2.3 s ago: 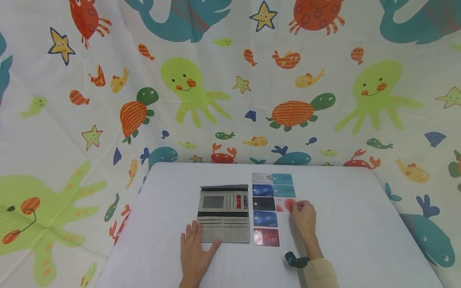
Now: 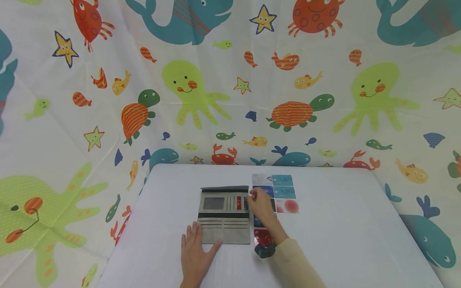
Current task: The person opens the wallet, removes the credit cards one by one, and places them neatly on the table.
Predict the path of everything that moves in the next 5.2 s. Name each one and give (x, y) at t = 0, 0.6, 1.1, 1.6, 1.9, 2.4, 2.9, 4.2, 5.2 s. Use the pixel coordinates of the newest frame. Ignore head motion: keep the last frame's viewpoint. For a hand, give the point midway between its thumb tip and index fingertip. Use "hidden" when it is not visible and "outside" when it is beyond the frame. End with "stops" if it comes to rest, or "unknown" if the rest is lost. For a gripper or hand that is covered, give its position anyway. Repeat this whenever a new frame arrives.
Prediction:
right hand: (244, 196) (238, 198) (235, 201) (234, 200) (236, 200) (236, 199) (236, 199) (239, 198) (240, 200)

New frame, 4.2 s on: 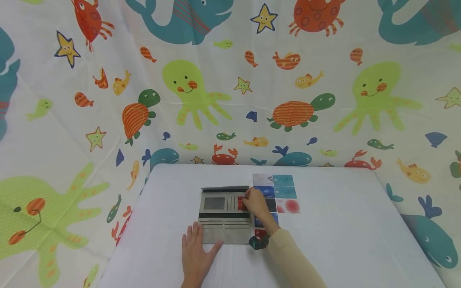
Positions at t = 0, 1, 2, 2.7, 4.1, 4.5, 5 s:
red VIP card: (241, 203) (242, 204) (244, 203) (247, 202) (282, 209) (289, 215) (292, 221)
right hand: (240, 198) (241, 200) (246, 203) (252, 202) (287, 212) (296, 219) (300, 225)

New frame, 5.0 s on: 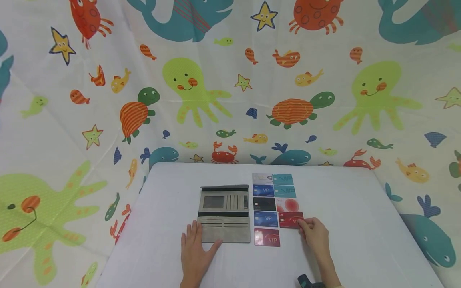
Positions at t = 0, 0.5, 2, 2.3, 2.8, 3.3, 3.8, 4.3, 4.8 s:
right hand: (299, 224) (297, 225) (282, 210) (273, 206) (263, 201) (256, 200) (251, 199) (247, 200) (242, 199)

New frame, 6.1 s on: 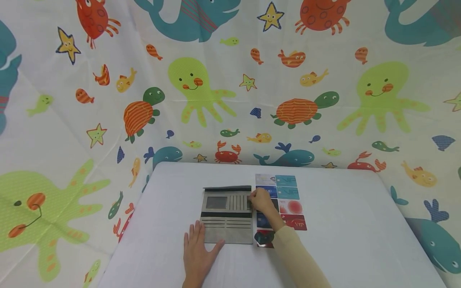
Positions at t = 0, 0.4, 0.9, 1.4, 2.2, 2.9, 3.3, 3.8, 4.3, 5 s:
black VIP card: (249, 203) (251, 203) (251, 203) (253, 202) (261, 202) (272, 203) (280, 208) (294, 221) (298, 235) (297, 238)
right hand: (246, 198) (250, 197) (247, 199) (253, 198) (265, 197) (280, 198) (289, 204) (303, 222) (308, 235) (306, 241)

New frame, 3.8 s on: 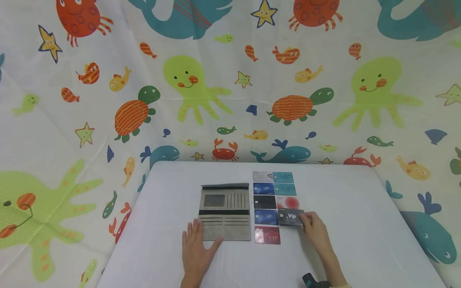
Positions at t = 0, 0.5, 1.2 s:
black VIP card: (291, 217) (295, 230) (294, 234)
right hand: (299, 218) (305, 231) (303, 237)

